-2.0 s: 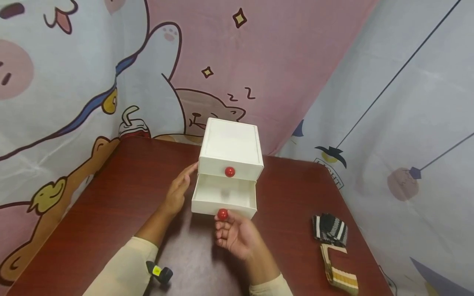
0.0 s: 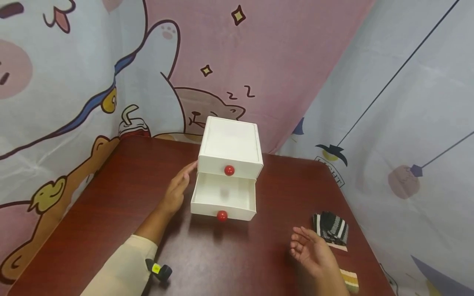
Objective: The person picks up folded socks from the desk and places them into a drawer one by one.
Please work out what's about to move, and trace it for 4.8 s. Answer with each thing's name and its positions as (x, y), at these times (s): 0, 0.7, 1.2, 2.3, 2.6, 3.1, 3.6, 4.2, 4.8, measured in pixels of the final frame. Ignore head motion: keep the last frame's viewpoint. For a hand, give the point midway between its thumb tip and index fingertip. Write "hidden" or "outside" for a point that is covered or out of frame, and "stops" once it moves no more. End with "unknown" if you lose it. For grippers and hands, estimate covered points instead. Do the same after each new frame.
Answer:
folded maroon, cream and yellow socks: (341, 266) (341, 266) (341, 266) (339, 260) (338, 260) (337, 257) (335, 250) (303, 213) (278, 195)
right hand: (304, 228) (345, 237) (361, 247) (346, 268) (346, 269) (349, 264) (343, 254) (315, 215) (288, 197)

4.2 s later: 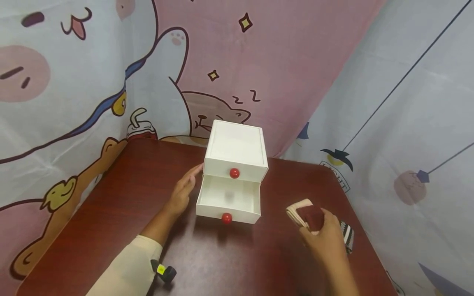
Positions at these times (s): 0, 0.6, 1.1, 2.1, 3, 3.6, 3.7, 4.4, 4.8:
folded maroon, cream and yellow socks: (308, 216) (283, 198) (259, 191) (245, 191) (228, 193) (228, 195) (228, 195) (233, 193) (233, 193)
right hand: (319, 219) (293, 200) (270, 192) (255, 193) (235, 197) (232, 198) (232, 197) (253, 191) (267, 192)

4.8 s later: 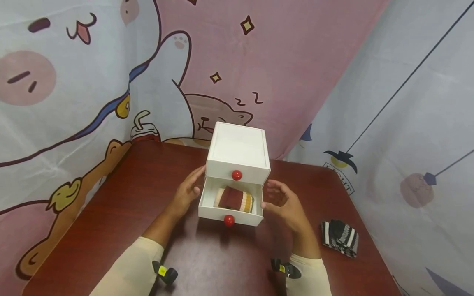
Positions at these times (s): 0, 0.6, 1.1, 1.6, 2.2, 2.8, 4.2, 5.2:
white drawer with red knob: (230, 210) (230, 210) (230, 210) (232, 206) (232, 196) (233, 190) (234, 186) (234, 186)
right hand: (269, 194) (268, 218) (235, 222) (234, 215) (235, 202) (235, 194) (240, 194) (244, 207)

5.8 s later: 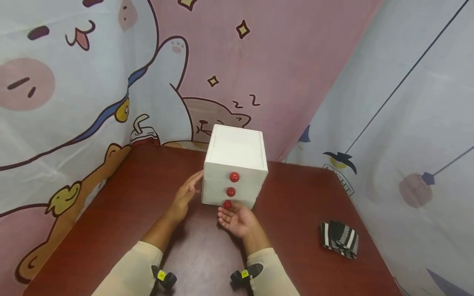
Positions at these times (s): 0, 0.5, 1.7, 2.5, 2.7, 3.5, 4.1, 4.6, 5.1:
white drawer with red knob: (229, 200) (228, 203) (225, 215) (225, 222) stops
right hand: (232, 204) (230, 208) (228, 225) (227, 236) (226, 238) (246, 241) (287, 235) (326, 234) (353, 243)

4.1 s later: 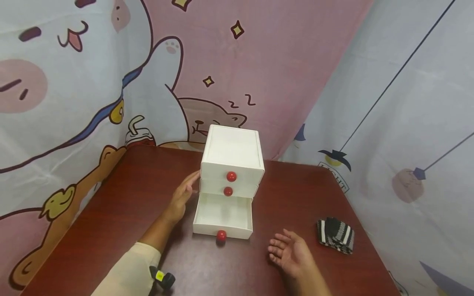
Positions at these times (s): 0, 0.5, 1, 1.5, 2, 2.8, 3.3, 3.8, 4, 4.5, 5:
folded black and white striped socks: (335, 235) (335, 235) (335, 235) (335, 235) (334, 230) (334, 228) (335, 228) (335, 228) (335, 228) (325, 221) (306, 217)
right hand: (284, 233) (323, 231) (349, 239) (350, 237) (345, 238) (344, 237) (351, 237) (351, 236) (351, 233) (342, 225) (319, 218)

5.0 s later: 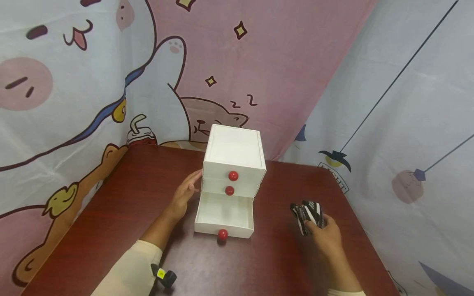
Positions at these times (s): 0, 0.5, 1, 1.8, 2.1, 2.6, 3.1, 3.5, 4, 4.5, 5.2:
folded black and white striped socks: (307, 216) (288, 213) (267, 209) (243, 206) (239, 206) (231, 211) stops
right hand: (320, 218) (300, 213) (277, 210) (253, 207) (249, 208) (242, 212) (238, 212) (237, 212) (238, 212) (240, 211) (254, 202)

